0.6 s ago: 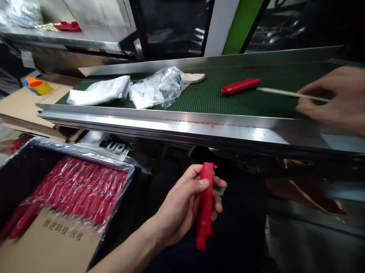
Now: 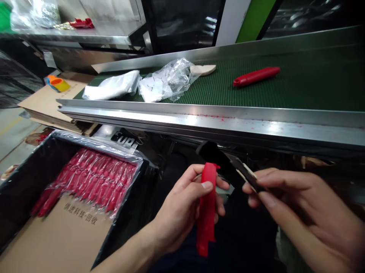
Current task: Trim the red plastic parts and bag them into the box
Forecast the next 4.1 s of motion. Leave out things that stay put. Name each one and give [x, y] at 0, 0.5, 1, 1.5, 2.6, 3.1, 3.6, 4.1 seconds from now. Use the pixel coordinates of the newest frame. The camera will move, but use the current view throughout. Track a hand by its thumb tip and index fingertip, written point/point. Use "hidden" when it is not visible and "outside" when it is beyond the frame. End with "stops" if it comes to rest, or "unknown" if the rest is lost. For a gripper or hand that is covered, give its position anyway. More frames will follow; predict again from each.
red plastic handle part: [206, 209] [204, 221] [204, 223] [204, 225] [195, 196] [199, 213] [202, 223] [193, 224]
wooden-handled trimming knife: [249, 177] [229, 177] [250, 188] [253, 190] [233, 210] [256, 192] [270, 183] [251, 195]
left hand: [213, 183]/[216, 178] [211, 195]/[215, 191] [211, 201]/[216, 195] [213, 204]/[216, 197] [194, 169]/[198, 167] [231, 222]/[213, 200] [232, 238]/[217, 212] [211, 220]/[214, 203]
right hand: [263, 193]/[254, 176] [254, 198]/[234, 178] [253, 200]/[227, 182] [252, 198]/[227, 182] [260, 225]/[231, 219] [257, 203]/[227, 187] [261, 195]/[244, 175] [247, 207]/[227, 192]

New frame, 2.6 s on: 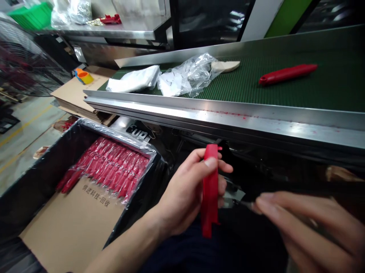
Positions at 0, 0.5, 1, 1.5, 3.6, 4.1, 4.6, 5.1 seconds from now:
red plastic handle part: [210, 190] [214, 207] [218, 216] [209, 216] [200, 173] [226, 131] [249, 95] [249, 95]
red plastic handle part: [287, 74] [287, 74] [287, 74] [287, 74] [287, 74] [287, 74] [295, 65] [247, 194]
wooden-handled trimming knife: [254, 207] [284, 190] [301, 182] [276, 193] [260, 191] [274, 188] [292, 185] [315, 181]
left hand: [217, 160]/[219, 160] [258, 214]/[234, 193] [258, 229]/[238, 205] [234, 210]/[237, 195] [200, 142]/[210, 144] [275, 78]/[285, 65] [304, 67]/[309, 50] [272, 194]/[262, 167]
right hand: [282, 226]/[254, 213] [283, 203]/[252, 181] [286, 195]/[271, 171] [269, 205]/[251, 186] [264, 204]/[264, 191] unknown

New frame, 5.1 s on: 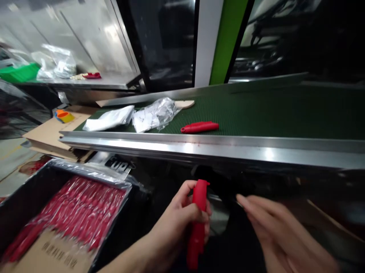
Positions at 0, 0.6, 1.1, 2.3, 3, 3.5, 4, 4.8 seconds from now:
red plastic handle part: [197, 222] [171, 265] [170, 266] [165, 253] [163, 227] [167, 253] [168, 267] [161, 262]
wooden-handled trimming knife: [238, 202] [190, 213] [190, 214] [185, 235] [200, 233] [212, 217] [212, 195] [210, 226]
left hand: [209, 220]/[206, 194] [174, 230]/[181, 225] [173, 232]/[181, 227] [169, 223]/[175, 218] [168, 205]/[171, 196] [186, 240]/[180, 224] [183, 272]/[183, 246] [171, 245]/[181, 229]
right hand: [254, 221]/[231, 203] [210, 230]/[192, 216] [210, 230]/[192, 218] [206, 249]/[183, 236] [217, 243]/[192, 237] [210, 224]/[191, 210] [223, 215]/[209, 197] [209, 235]/[191, 221]

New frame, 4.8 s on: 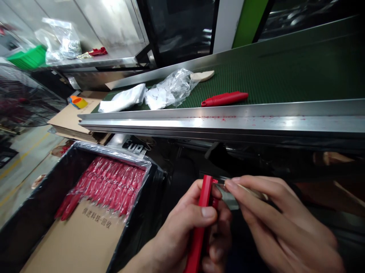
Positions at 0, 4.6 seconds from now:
red plastic handle part: [200, 223] [176, 197]
left hand: [209, 209]/[217, 195] [167, 164]/[193, 159]
right hand: [247, 202]/[228, 188] [188, 159]/[178, 153]

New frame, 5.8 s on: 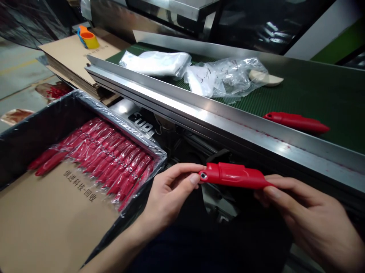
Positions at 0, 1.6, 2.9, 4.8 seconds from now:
red plastic handle part: [235, 176] [199, 166] [223, 195] hidden
small clear plastic bag: hidden [252, 139] [249, 218] [260, 175]
left hand: [201, 174]/[204, 169] [231, 173]/[208, 148] [245, 208]/[232, 193] [239, 185]/[232, 185]
right hand: [265, 192]/[260, 185] [269, 124]/[253, 140] [257, 216]/[262, 232] unknown

